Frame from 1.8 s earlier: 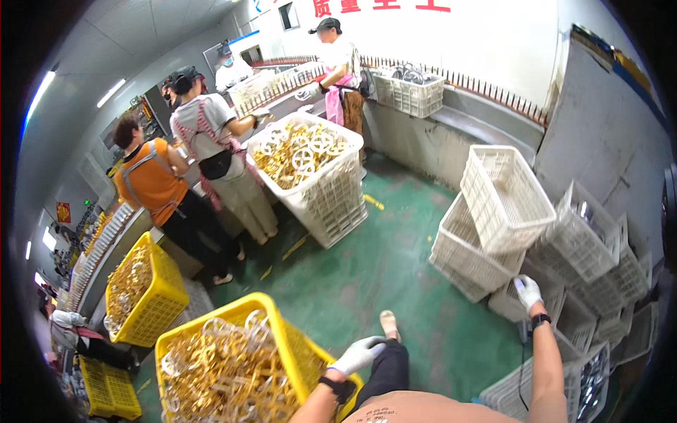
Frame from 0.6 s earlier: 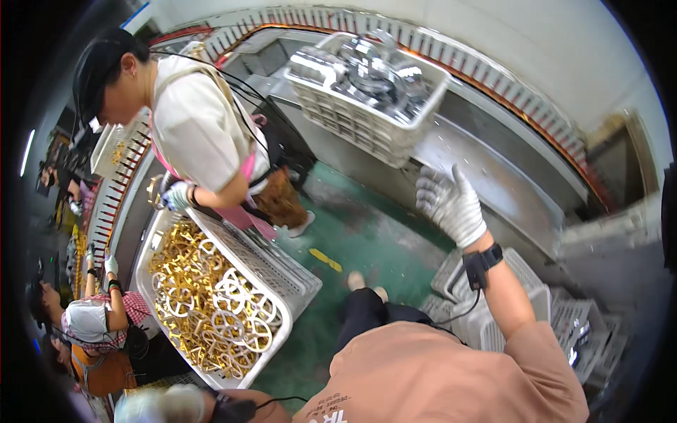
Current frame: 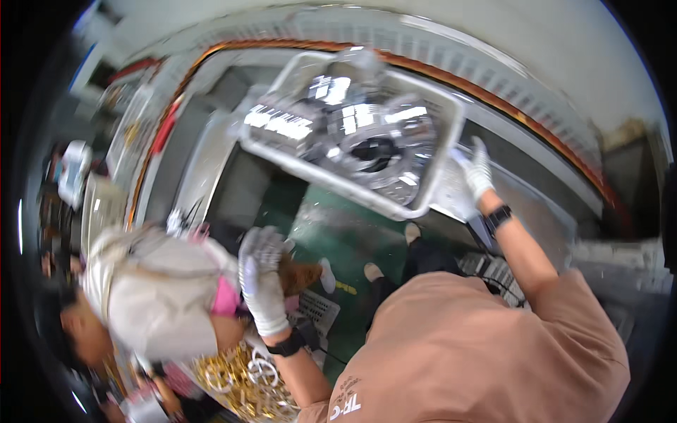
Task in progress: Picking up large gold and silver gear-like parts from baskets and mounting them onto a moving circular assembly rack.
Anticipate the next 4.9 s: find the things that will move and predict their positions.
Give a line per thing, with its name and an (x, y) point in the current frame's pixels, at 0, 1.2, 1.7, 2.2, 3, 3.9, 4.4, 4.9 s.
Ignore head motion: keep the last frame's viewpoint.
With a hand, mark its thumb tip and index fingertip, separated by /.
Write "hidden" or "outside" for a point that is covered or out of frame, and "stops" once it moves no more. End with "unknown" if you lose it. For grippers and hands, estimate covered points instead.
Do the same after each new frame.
gold four-spoke wheel: hidden hidden hidden (193, 284) (176, 260) (133, 197) (129, 218) (100, 298)
gold four-spoke wheel: hidden hidden hidden hidden (159, 259) (160, 238) (147, 276) (119, 207)
left hand: (250, 264)/(250, 238) (290, 183)/(291, 181) (229, 240)/(231, 237) (177, 308)/(177, 309) (138, 251)/(141, 252) (145, 239)/(149, 244) (129, 264)/(134, 262) (113, 209)/(110, 208)

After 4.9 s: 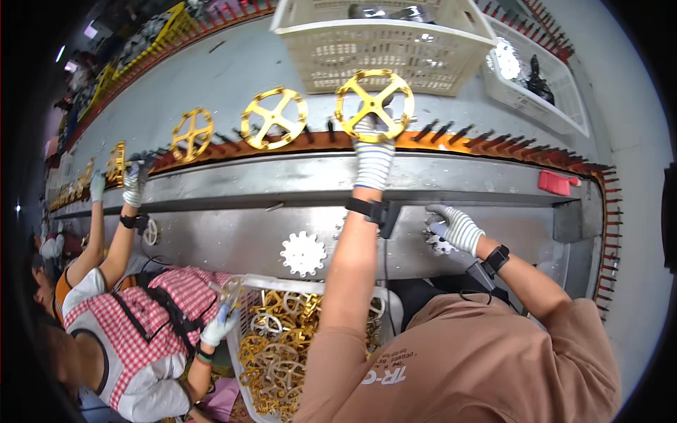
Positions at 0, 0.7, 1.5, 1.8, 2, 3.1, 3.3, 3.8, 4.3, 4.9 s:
gold four-spoke wheel: (374, 106) hidden hidden (205, 117) (205, 117) (205, 117) (205, 117) (205, 117) hidden hidden
gold four-spoke wheel: hidden hidden hidden (286, 308) (290, 305) (170, 152) (98, 228) stops
gold and silver four-spoke wheel: hidden hidden hidden hidden hidden (311, 350) (262, 339) (278, 340) (295, 211) (199, 136)
left hand: (382, 120)/(377, 104) (324, 144)/(320, 140) (303, 349)/(285, 344) (309, 373)/(292, 366) (318, 401)/(300, 390) (314, 356)/(316, 352) (267, 348)/(268, 338) (308, 317)/(300, 313) (339, 349)/(315, 343) (367, 358)/(350, 354)
right hand: (432, 222)/(428, 206) (392, 283)/(383, 279) (305, 291)/(295, 289) (318, 308)/(311, 305) (329, 304)/(323, 301) (208, 136)/(214, 124) (275, 312)/(254, 315) (327, 313)/(305, 302) (299, 161)/(309, 176) (224, 116)/(228, 106)

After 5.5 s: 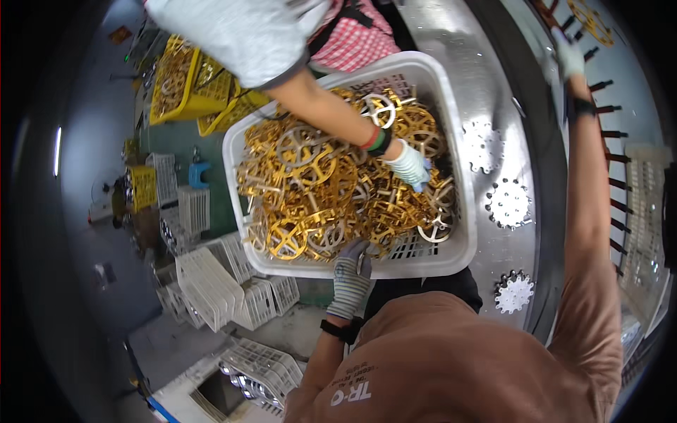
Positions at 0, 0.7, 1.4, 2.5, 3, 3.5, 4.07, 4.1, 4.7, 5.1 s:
gold four-spoke wheel: hidden hidden (601, 249) (597, 201) (412, 247) (332, 227) (320, 234) (318, 234) (303, 205) (272, 228)
left hand: (367, 258)/(367, 245) (303, 240)/(288, 215) (301, 191)/(291, 172) (342, 248)/(332, 232) (291, 276)/(308, 258) (245, 264)/(247, 258) (218, 214)/(222, 213) (216, 210)/(220, 208) (212, 109)/(217, 104) (230, 44)/(241, 37)
right hand: (553, 28)/(558, 29) (326, 158)/(324, 149) (589, 233)/(590, 225) (580, 187)/(573, 171) (406, 252)/(408, 247) (324, 241)/(325, 231) (315, 238)/(321, 228) (312, 240)/(318, 229) (295, 214)/(303, 213) (264, 221)/(277, 225)

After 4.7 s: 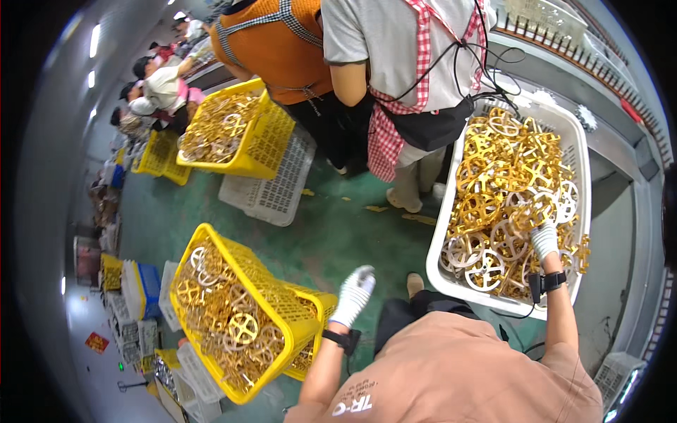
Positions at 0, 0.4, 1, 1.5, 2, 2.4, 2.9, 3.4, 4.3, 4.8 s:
gold four-spoke wheel: (531, 214) (545, 233) (497, 240) (503, 173) (505, 203) (557, 251) (617, 344) (644, 271) (646, 146) (630, 91)
gold four-spoke wheel: hidden hidden hidden hidden (461, 182) (468, 227) (580, 339) (624, 270) (625, 82) (613, 62)
left hand: (373, 278)/(371, 269) (373, 152)/(374, 144) (418, 158)/(430, 146) (445, 194)/(454, 191) (449, 208)/(456, 209) (448, 241)/(452, 238) (558, 349)/(561, 347) (606, 286)/(606, 284) (616, 94)/(613, 90) (601, 67)/(599, 63)
right hand: (535, 226)/(537, 216) (541, 247)/(545, 238) (488, 263)/(491, 263) (496, 218)/(480, 218) (469, 235)/(472, 234) (519, 283)/(510, 285) (575, 355)/(568, 356) (624, 278)/(621, 280) (636, 153)/(634, 156) (628, 91)/(626, 90)

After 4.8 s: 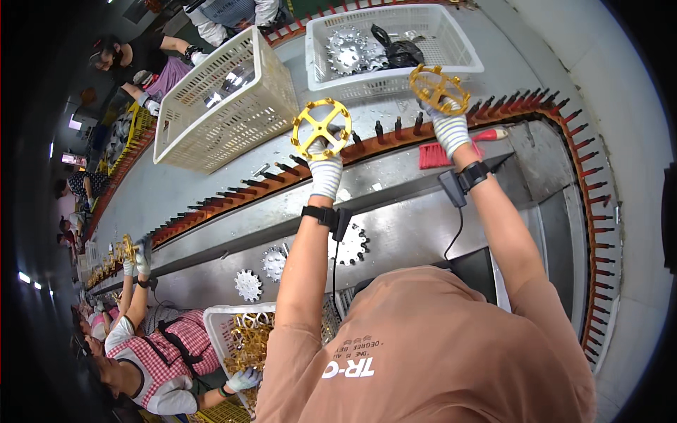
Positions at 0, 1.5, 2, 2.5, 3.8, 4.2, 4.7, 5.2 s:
gold four-spoke wheel: (439, 90) (241, 180) stops
gold four-spoke wheel: (322, 129) (150, 258) stops
gold four-spoke wheel: hidden hidden (246, 333) (247, 247) (297, 208) (285, 179) (285, 194) (267, 187)
gold four-spoke wheel: hidden hidden hidden (300, 310) (398, 287) (348, 279) (313, 283) (329, 253)
silver and gold four-spoke wheel: hidden hidden hidden (317, 214) (324, 187) stops
left hand: (326, 134)/(322, 124) (275, 361)/(273, 360) (255, 338)/(258, 338) (296, 317)/(303, 318) (393, 284)/(391, 285) (357, 282)/(354, 279) (324, 280)/(321, 276) (336, 258)/(328, 255)
right hand: (426, 104)/(426, 97) (284, 322)/(281, 322) (273, 330)/(278, 320) (334, 247)/(329, 238) (317, 135)/(317, 135) (281, 143)/(281, 137) (303, 142)/(294, 129) (298, 144)/(297, 136)

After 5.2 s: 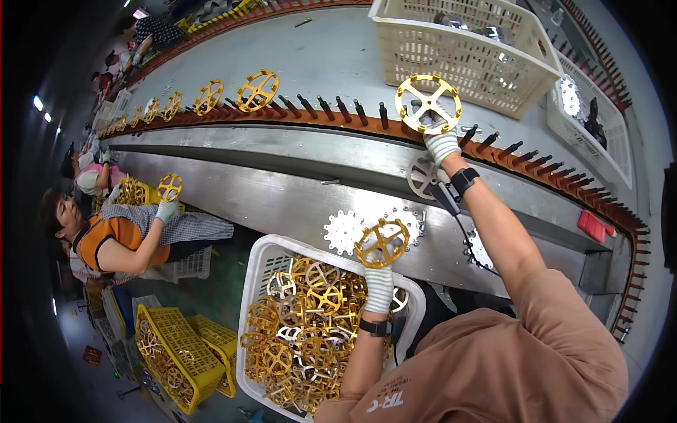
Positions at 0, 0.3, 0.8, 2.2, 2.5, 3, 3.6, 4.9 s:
gold four-spoke wheel: (428, 104) (360, 83) (287, 93) (191, 104) (191, 104) (191, 104) (191, 104) hidden
gold four-spoke wheel: (382, 243) (370, 267) (359, 285) (344, 209) (335, 89) (316, 85) (289, 102) (225, 97)
silver and gold four-spoke wheel: (426, 176) (426, 176) (426, 176) (461, 190) (497, 218) (488, 202) (453, 115) (289, 83)
left hand: (387, 253)/(379, 245) (376, 272)/(363, 263) (367, 283)/(363, 275) (368, 223)/(360, 209) (344, 108)/(343, 96) (328, 92)/(327, 85) (304, 105)/(301, 103) (327, 292)/(320, 292)
right hand: (417, 114)/(418, 107) (397, 103)/(397, 97) (346, 93)/(349, 90) (460, 193)/(456, 182) (508, 220)/(502, 221) (512, 223)/(500, 224) (439, 143)/(439, 141) (392, 328)/(383, 321)

